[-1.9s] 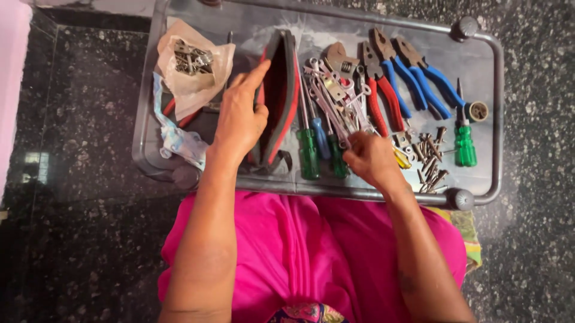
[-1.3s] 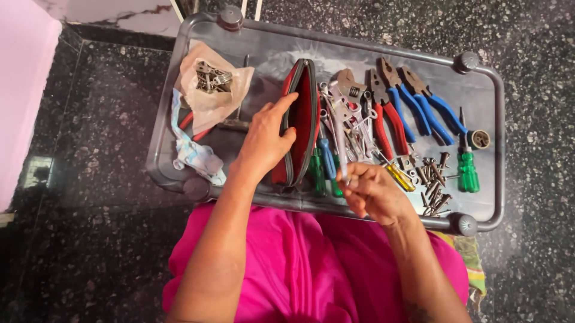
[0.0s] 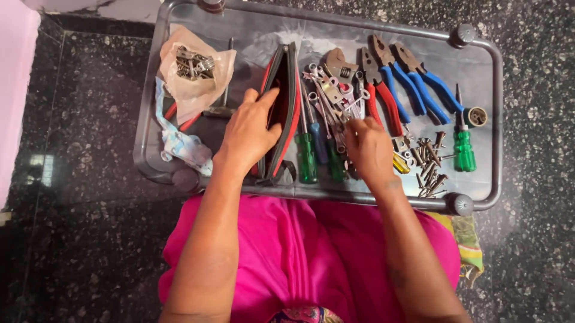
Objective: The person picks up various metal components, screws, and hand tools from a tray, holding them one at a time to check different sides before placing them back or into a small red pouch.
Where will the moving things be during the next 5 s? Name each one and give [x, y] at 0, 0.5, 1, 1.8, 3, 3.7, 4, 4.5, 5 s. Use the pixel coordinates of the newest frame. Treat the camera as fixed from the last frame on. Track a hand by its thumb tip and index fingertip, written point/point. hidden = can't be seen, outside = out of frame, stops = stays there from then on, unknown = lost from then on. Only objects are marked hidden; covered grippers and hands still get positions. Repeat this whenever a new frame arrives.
red zippered pouch: [280, 112] [275, 109] [279, 113] [283, 112] [282, 112] [271, 120] stops
long steel spanner: hidden hidden [333, 134] [340, 135] [290, 114] hidden hidden hidden hidden
long steel ring spanner: hidden hidden hidden hidden hidden hidden hidden [329, 124] [305, 139]
left hand: [277, 127]/[275, 90] [278, 118]/[266, 76] [258, 96]/[263, 70] [268, 97]/[269, 75] [276, 119]/[278, 67] [252, 119]/[267, 89] [263, 118]/[276, 86] [261, 119]/[277, 90] [262, 116]/[275, 82]
right hand: [348, 127]/[348, 124] [328, 143]/[340, 133] [365, 134]/[367, 135] [360, 167]/[359, 168] [289, 135]/[294, 115] [375, 133]/[369, 132] [350, 138]/[351, 133] [336, 140]/[330, 138] [318, 163]/[310, 157]

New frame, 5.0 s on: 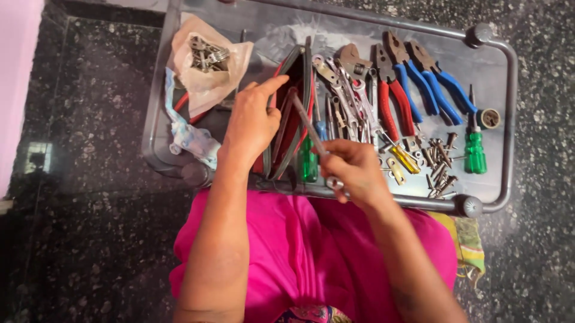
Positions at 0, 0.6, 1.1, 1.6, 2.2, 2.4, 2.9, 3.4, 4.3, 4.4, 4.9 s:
red zippered pouch: [287, 115] [295, 107] [303, 110] [303, 110] [303, 110] [295, 111] [287, 114] [292, 113] [293, 107] stops
slim steel ring spanner: [374, 109] [374, 109] [374, 109] [374, 109] [372, 110] [384, 118] [364, 177] [281, 116] hidden hidden hidden
left hand: [270, 110]/[283, 75] [266, 108]/[283, 74] [297, 92]/[313, 70] [338, 168]/[357, 148] [317, 95]/[326, 81] [286, 93]/[277, 61] [272, 113]/[270, 89] [272, 115]/[273, 88] [278, 100]/[285, 75] [283, 98]/[290, 78] [291, 93]/[295, 77]
right hand: [326, 159]/[317, 153] [282, 171]/[272, 152] [363, 171]/[376, 174] [391, 152]/[391, 147] [372, 151]/[380, 153] [394, 142]/[396, 142] [365, 175]/[358, 164] [298, 131]/[295, 126] [335, 148]/[336, 140] [339, 144]/[336, 135] [340, 135]/[344, 132]

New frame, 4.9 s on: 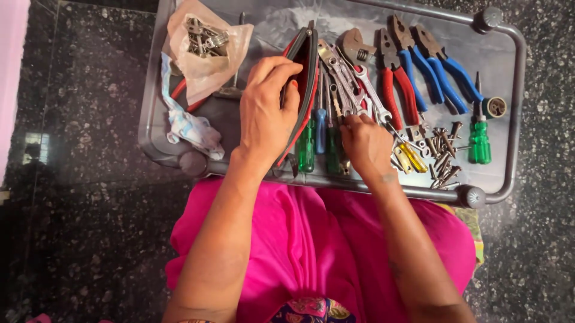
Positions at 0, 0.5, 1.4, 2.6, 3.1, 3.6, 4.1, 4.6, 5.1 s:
red zippered pouch: [298, 97] [299, 98] [283, 100] [289, 96] stops
shiny open-ended spanner: [372, 94] [372, 94] [372, 94] [372, 94] [371, 94] [359, 104] [365, 81] [282, 59] hidden
left hand: [292, 84]/[297, 66] [286, 82]/[292, 62] [355, 110]/[350, 114] [277, 95]/[275, 98] [290, 80]/[295, 70] [310, 80]/[320, 62] [352, 110]/[352, 94] [284, 78]/[286, 74] [283, 98]/[283, 71]
right hand: [343, 128]/[347, 125] [347, 136]/[353, 136] [348, 143]/[338, 141] [383, 126]/[373, 126] [387, 124]/[387, 115] [353, 118]/[359, 111] [364, 125]/[364, 131] [415, 115]/[417, 107] [382, 126]/[385, 118]

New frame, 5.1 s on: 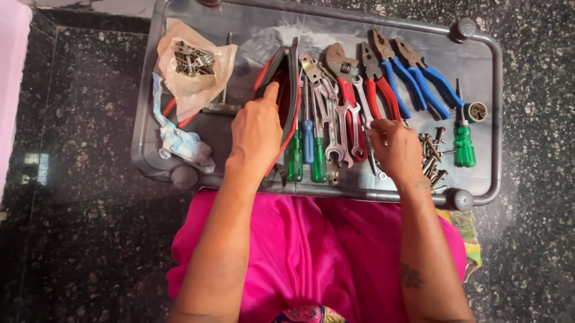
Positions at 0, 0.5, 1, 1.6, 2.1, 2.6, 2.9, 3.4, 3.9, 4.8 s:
medium silver open-ended spanner: [363, 101] [362, 102] [368, 113] [343, 118] [332, 115] hidden hidden hidden hidden hidden
short silver open-ended spanner: [355, 130] [355, 130] [355, 130] [355, 130] [355, 130] [357, 126] [357, 124] [302, 99] hidden hidden
steel open-ended spanner: [343, 135] [343, 135] [343, 135] [343, 135] [343, 135] [343, 135] [343, 135] [343, 135] [343, 130] [285, 75]
left hand: [273, 110]/[273, 84] [290, 100]/[296, 70] [341, 164]/[344, 154] [346, 119]/[348, 121] [333, 115]/[335, 118] [270, 121]/[273, 117] [305, 101]/[308, 95] [304, 93]/[305, 93] [273, 112]/[279, 105] [281, 86]/[284, 87]
right hand: [370, 132]/[373, 124] [367, 127]/[369, 117] [369, 137]/[376, 135] [345, 142]/[342, 143] [364, 140]/[367, 133] [355, 140]/[363, 140] [358, 137]/[359, 133] [353, 137]/[352, 138] [346, 158]/[348, 147] [347, 134]/[343, 131]

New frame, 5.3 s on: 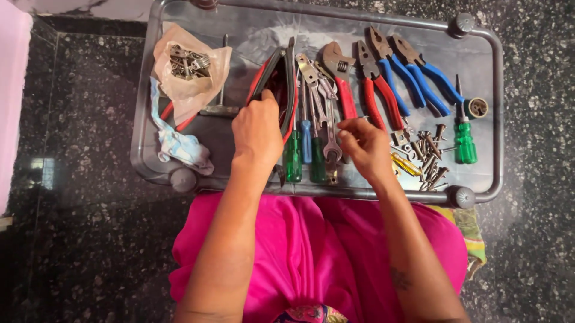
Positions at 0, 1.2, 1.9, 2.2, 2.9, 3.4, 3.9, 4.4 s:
red zippered pouch: [274, 108] [275, 120] [276, 112] [270, 115] [270, 115] [274, 117] [269, 113] [269, 113]
steel open-ended spanner: [330, 126] [289, 105] hidden hidden hidden hidden hidden hidden
large open-ended spanner: hidden [336, 132] [336, 123] [347, 128] [288, 84] [273, 102] [270, 113] [266, 126]
left hand: [267, 123]/[267, 108] [293, 103]/[291, 104] [279, 110]/[272, 112] [310, 111]/[316, 109] [291, 85]/[294, 88] [267, 117]/[269, 110] [284, 112]/[293, 101] [315, 161]/[316, 162]
right hand: [345, 133]/[341, 127] [344, 140]/[343, 139] [337, 142]/[345, 140] [350, 142]/[344, 145] [363, 131]/[356, 127] [375, 124]/[368, 119] [345, 154]/[348, 148] [372, 143]/[377, 142]

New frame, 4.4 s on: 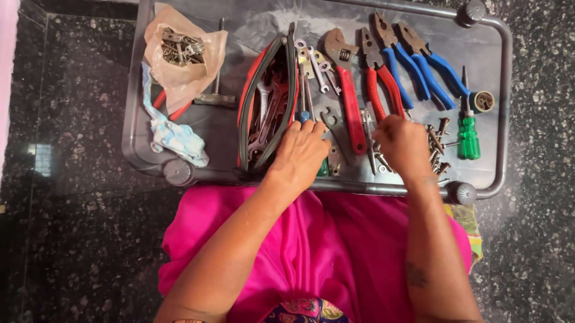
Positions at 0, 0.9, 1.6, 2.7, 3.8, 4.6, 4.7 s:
dark flat spanner: [337, 135] [337, 127] [346, 97] hidden hidden hidden hidden
small white wall plug: hidden hidden hidden [349, 118] [362, 120] [406, 118] [408, 118]
green-handled flat screwdriver: [322, 163] [322, 163] [322, 163] [322, 163] hidden hidden [316, 135]
left hand: [315, 150]/[316, 152] [320, 153]/[315, 149] [340, 97]/[344, 105] [333, 112]/[337, 110] [349, 123]/[359, 109] [325, 136]/[320, 131] [314, 146]/[315, 139]
right hand: [374, 133]/[379, 132] [338, 137]/[350, 135] [348, 118]/[344, 120] [368, 118]/[357, 121] [371, 126]/[371, 113] [405, 119]/[413, 115] [404, 122]/[410, 115]

